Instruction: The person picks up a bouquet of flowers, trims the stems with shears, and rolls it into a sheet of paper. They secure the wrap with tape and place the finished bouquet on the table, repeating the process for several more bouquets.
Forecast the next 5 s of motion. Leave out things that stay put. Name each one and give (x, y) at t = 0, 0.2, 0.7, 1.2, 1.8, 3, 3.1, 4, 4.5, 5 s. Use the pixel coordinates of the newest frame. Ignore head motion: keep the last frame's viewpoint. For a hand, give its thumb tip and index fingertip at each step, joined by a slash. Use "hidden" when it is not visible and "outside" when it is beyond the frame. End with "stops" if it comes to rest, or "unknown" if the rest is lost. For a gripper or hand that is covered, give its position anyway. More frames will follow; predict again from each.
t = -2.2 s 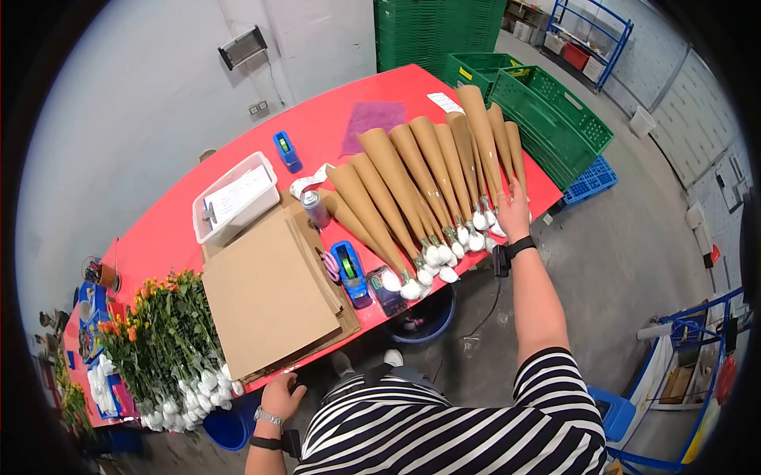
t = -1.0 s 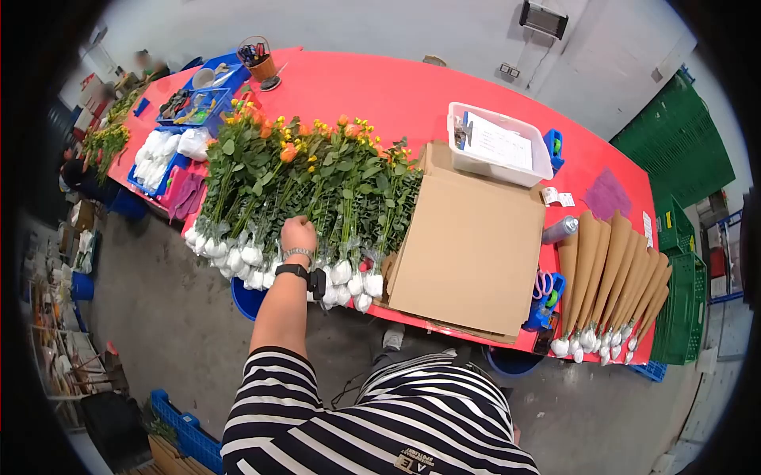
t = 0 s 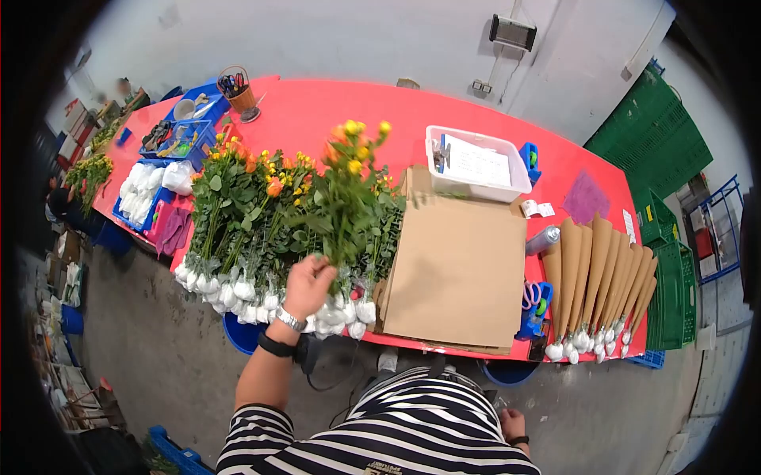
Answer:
orange and yellow rose bouquet: (342, 220) (417, 257) (526, 297) (508, 284) (436, 291) (440, 306) (436, 300) (440, 319) (462, 320) (465, 329)
brown wrapping paper sheet: (457, 271) (457, 271) (457, 271) (457, 271) (449, 280) (427, 301) (419, 294) (426, 314) (449, 313) (451, 322)
left hand: (332, 271)/(331, 264) (406, 314)/(411, 300) (538, 338)/(543, 338) (475, 346)/(481, 324) (445, 342)/(445, 341) (465, 300)/(460, 291) (467, 315)/(466, 304) (464, 332)/(464, 328) (493, 347)/(491, 336) (504, 367)/(500, 348)
right hand: (503, 410)/(501, 412) (515, 363)/(514, 359) (524, 356)/(518, 347) (543, 342)/(535, 337) (491, 314)/(487, 303) (468, 324)/(482, 312) (468, 325)/(481, 313) (479, 338)/(494, 331) (503, 357)/(513, 350) (508, 371)/(517, 362)

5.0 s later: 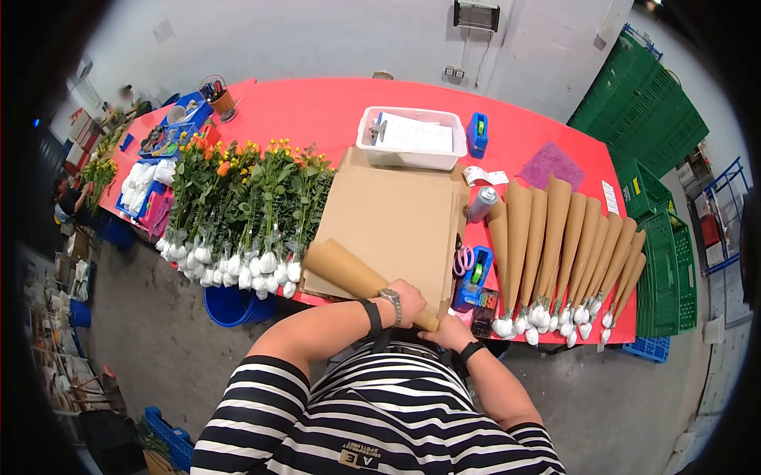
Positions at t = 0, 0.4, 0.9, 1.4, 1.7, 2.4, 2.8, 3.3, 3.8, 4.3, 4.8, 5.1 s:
orange and yellow rose bouquet: (378, 289) (377, 288) (377, 295) (381, 306) (378, 298) (359, 302) (336, 299) (340, 301) (375, 291) (372, 308) (372, 296) (470, 277)
brown wrapping paper sheet: (369, 283) (365, 283) (365, 288) (369, 301) (366, 290) (353, 296) (336, 300) (342, 301) (374, 293) (371, 312) (363, 292) (469, 271)
piece of clear tape: hidden hidden hidden hidden hidden hidden hidden (473, 307) (434, 303) hidden hidden hidden
left hand: (409, 328)/(407, 308) (412, 331)/(408, 308) (411, 329)/(406, 308) (406, 326)/(402, 311) (405, 325)/(403, 308) (397, 322)/(401, 306) (368, 313)/(360, 297) (381, 315)/(373, 296) (417, 306)/(407, 293) (445, 286)/(447, 324) (449, 339)/(443, 315) (488, 328)/(504, 309)
right hand: (422, 336)/(436, 328) (425, 336)/(439, 327) (425, 334)/(440, 322) (427, 326)/(442, 319) (419, 331)/(433, 324) (416, 336)/(423, 327) (488, 288)/(495, 285) (473, 308)/(475, 308) (444, 305)/(443, 308) (441, 325)/(457, 317) (488, 349)/(501, 333) (507, 359)/(516, 349)

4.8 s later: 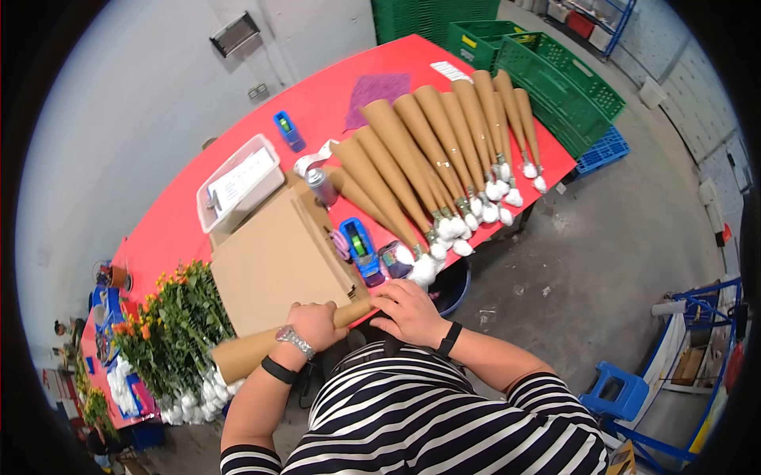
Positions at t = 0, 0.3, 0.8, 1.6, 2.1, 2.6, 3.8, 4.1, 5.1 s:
orange and yellow rose bouquet: (309, 329) (378, 242) (510, 109) stops
brown wrapping paper sheet: (300, 332) (373, 239) (509, 107) stops
orange and yellow rose bouquet: (188, 323) (188, 323) (188, 323) (188, 323) (185, 323) (180, 328) (269, 285) (249, 291) (263, 311)
brown wrapping paper sheet: (279, 271) (279, 271) (279, 271) (279, 271) (279, 271) (279, 271) (279, 271) (278, 287) (282, 314)
left hand: (349, 332)/(332, 315) (360, 303)/(356, 278) (311, 371)/(305, 365) (205, 345)/(206, 347) (192, 338)/(193, 341) (195, 355)/(200, 349) (295, 334)/(293, 321) (284, 345)/(283, 343) (262, 298)/(261, 298)
right hand: (374, 321)/(372, 299) (433, 299)/(437, 282) (508, 172)/(512, 166) (467, 350)/(469, 353) (441, 385)/(447, 391) (389, 329)/(394, 336) (307, 303)/(293, 288) (287, 304)/(271, 292) (291, 311)/(283, 292)

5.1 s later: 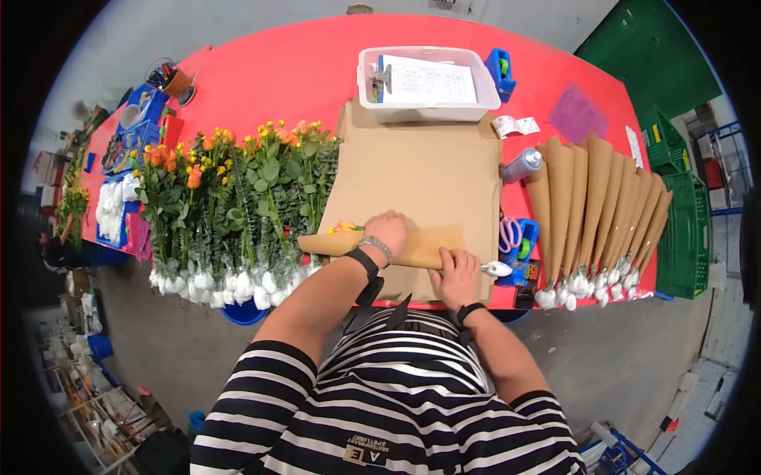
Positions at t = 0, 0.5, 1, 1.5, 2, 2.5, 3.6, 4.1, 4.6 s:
orange and yellow rose bouquet: (392, 247) (390, 257) (393, 271) (397, 288) (420, 280) (441, 307) (427, 308) (442, 305) (487, 305)
brown wrapping paper sheet: (386, 247) (379, 252) (384, 264) (386, 280) (404, 266) (418, 294) (406, 301) (423, 299) (468, 299)
piece of clear tape: hidden hidden hidden hidden hidden hidden hidden (510, 293) (504, 320)
left hand: (404, 235)/(398, 230) (428, 267)/(429, 254) (418, 288)/(421, 278) (423, 313)/(424, 295) (461, 319)/(460, 297) (476, 333)/(467, 310) (444, 325)/(430, 304) (457, 322)/(442, 305) (502, 333)/(488, 311)
right hand: (434, 273)/(444, 252) (433, 287)/(449, 262) (443, 294)/(458, 282) (451, 307)/(463, 296) (477, 330)/(485, 320) (493, 319)/(504, 311) (521, 270)/(529, 263) (511, 292)/(506, 298) (509, 322)/(510, 324)

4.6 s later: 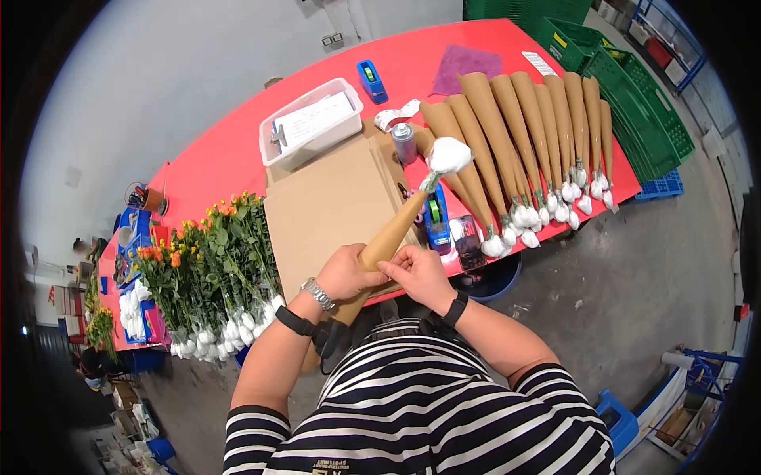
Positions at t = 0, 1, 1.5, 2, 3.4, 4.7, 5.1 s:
orange and yellow rose bouquet: (371, 261) (425, 238) (592, 119) (574, 108) stops
brown wrapping paper sheet: (367, 266) (418, 232) (592, 115) (573, 106) stops
orange and yellow rose bouquet: (257, 247) (257, 247) (257, 247) (257, 247) (224, 229) (301, 251) (378, 260)
left hand: (383, 278)/(370, 265) (457, 278)/(456, 251) (369, 301)/(366, 295) (277, 297)/(280, 300) (228, 284)/(238, 276) (325, 280)/(323, 268) (374, 294)/(372, 259)
right hand: (382, 265)/(394, 269) (491, 292)/(498, 276) (594, 187)/(605, 179) (500, 344)/(505, 345) (418, 305)/(423, 304) (372, 288)/(363, 260) (398, 284)/(384, 274)

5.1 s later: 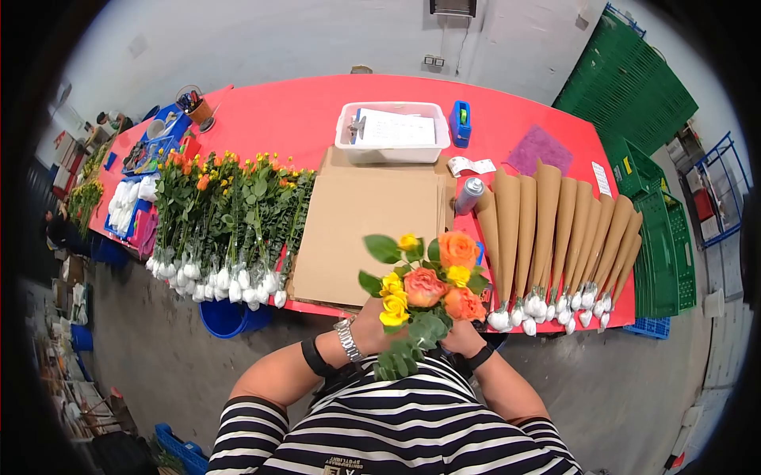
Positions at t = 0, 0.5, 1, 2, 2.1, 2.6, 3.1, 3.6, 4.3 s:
orange and yellow rose bouquet: (422, 297) (413, 298) (378, 256) (350, 258) (351, 259) (342, 260) (343, 272) (340, 280) (367, 293)
brown wrapping paper sheet: (371, 235) (371, 235) (371, 235) (356, 267) (354, 266) (340, 266) (346, 278) (343, 285) (355, 284)
left hand: (419, 328)/(430, 297) (383, 305)/(388, 279) (355, 302)/(362, 295) (343, 254)/(339, 256) (344, 250)/(341, 251) (356, 273)/(358, 261) (360, 287)/(366, 277) (355, 297)/(359, 288) (390, 330)/(390, 309)
right hand: (426, 325)/(419, 311) (433, 313)/(424, 304) (401, 292)/(400, 282) (388, 279)/(394, 262) (376, 286)/(383, 265) (380, 283)/(388, 268) (386, 293)/(392, 284) (389, 301)/(396, 293) (411, 335)/(423, 327)

